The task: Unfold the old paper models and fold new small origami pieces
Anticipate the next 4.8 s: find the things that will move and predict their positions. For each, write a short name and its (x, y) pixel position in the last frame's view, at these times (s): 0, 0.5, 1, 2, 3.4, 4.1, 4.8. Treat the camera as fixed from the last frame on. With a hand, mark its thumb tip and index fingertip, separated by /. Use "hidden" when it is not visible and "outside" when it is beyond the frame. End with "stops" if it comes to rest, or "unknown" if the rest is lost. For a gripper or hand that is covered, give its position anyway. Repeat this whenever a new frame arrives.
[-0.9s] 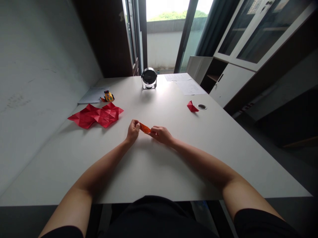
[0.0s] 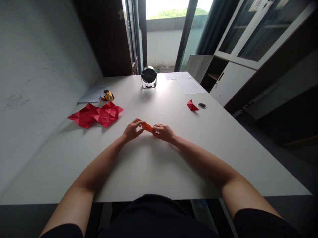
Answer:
orange origami boat: (148, 128) (148, 129) (150, 130) (149, 131) (153, 122) (155, 130) (154, 128)
left hand: (143, 129)/(146, 124) (145, 131)/(147, 127) (145, 129)/(146, 129) (147, 132)/(149, 133) (150, 129)/(149, 133) (153, 137)/(151, 141) (150, 131)/(148, 136)
right hand: (153, 131)/(154, 134) (153, 131)/(153, 133) (149, 132)/(151, 127) (150, 132)/(152, 133) (155, 124)/(156, 127) (160, 118)/(164, 127) (157, 120)/(162, 128)

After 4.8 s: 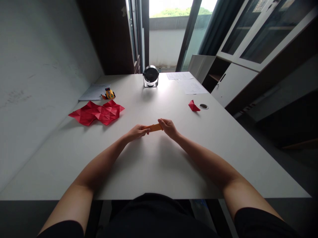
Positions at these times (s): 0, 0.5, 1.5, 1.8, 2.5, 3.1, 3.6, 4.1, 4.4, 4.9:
orange origami boat: (155, 128) (148, 125) (191, 108) stops
creased red origami paper: (110, 112) (110, 112) (110, 111) (123, 111) (146, 120) (150, 121) (150, 121) (150, 121) (152, 118) (150, 121)
left hand: (152, 130)/(149, 135) (142, 119)/(145, 124) (121, 120)/(118, 114) (131, 122)/(131, 117) (146, 129)/(149, 126) (144, 128)/(143, 116) (140, 125)/(142, 122) (139, 122)/(141, 121) (140, 120)/(138, 114) (138, 119)/(136, 115)
right hand: (159, 119)/(163, 128) (154, 127)/(159, 132) (195, 111)/(196, 109) (197, 110)/(199, 107) (158, 126)/(155, 121) (158, 129)/(156, 118) (158, 127)/(157, 119) (160, 122)/(158, 115) (161, 120)/(160, 114) (160, 123)/(157, 116)

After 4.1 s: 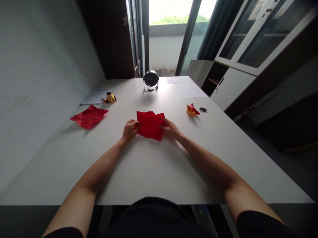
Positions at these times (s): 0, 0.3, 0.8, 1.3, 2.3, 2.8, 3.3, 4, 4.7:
creased red origami paper: (151, 125) (152, 122) (150, 125) (149, 126) (151, 128) (153, 132) (152, 128) stops
left hand: (139, 126)/(141, 124) (141, 124)/(138, 118) (139, 123)/(136, 119) (137, 123)/(138, 118) (140, 128)/(146, 123) (145, 131)/(149, 128) (142, 123)/(143, 122) (138, 121)/(138, 122) (143, 126)/(143, 125)
right hand: (160, 126)/(158, 119) (161, 124)/(160, 118) (160, 127)/(157, 120) (160, 127)/(157, 120) (161, 125)/(159, 125) (162, 123)/(159, 125) stops

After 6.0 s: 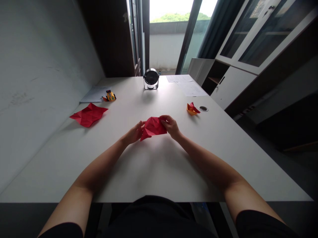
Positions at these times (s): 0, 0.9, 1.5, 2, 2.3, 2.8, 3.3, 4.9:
left hand: (143, 121)/(151, 123) (147, 129)/(147, 128) (146, 128)/(144, 127) (143, 121)/(145, 127) (148, 128)/(147, 125) (148, 128)/(148, 118) (148, 129)/(147, 124) (148, 125)/(149, 127)
right hand: (162, 121)/(160, 118) (160, 121)/(158, 123) (154, 131)/(154, 132) (155, 127)/(153, 129) (156, 126)/(155, 129) (156, 125)/(155, 128) (157, 125)/(158, 129) (156, 125)/(158, 130)

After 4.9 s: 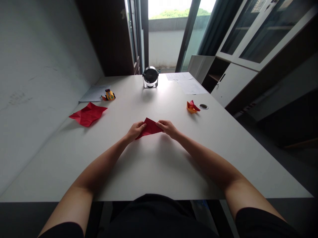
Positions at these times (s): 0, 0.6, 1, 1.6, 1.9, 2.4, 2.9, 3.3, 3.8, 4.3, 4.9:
creased red origami paper: (150, 128) (147, 127) (148, 128) (156, 127) (155, 129) (153, 135) (147, 133) (150, 125) (150, 126) (151, 131) (153, 131)
right hand: (156, 123)/(158, 128) (156, 124)/(154, 127) (153, 129)/(152, 130) (154, 128)/(153, 128) (154, 127)/(155, 129) (156, 129)/(151, 128) (155, 129)/(152, 129) (158, 125)/(153, 123) (156, 127)/(154, 126) (153, 129)/(154, 132) (155, 127)/(157, 127)

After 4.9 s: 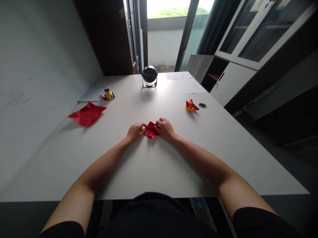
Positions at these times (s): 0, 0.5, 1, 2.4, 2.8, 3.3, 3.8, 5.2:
creased red origami paper: (152, 130) (153, 131) (154, 130) (154, 128) (151, 122) (146, 126) (148, 127) (150, 121)
left hand: (146, 129)/(147, 127) (146, 131)/(154, 126) (148, 132)/(152, 126) (147, 126)/(147, 127) (144, 123)/(144, 124) (143, 123)/(146, 121) (146, 124)/(146, 120) (150, 131)/(149, 121)
right hand: (154, 126)/(156, 127) (154, 127)/(157, 125) (156, 126)/(158, 123) (158, 119)/(157, 121) (155, 123)/(155, 121) (151, 127)/(150, 128) (153, 127)/(153, 127) (151, 129)/(150, 121)

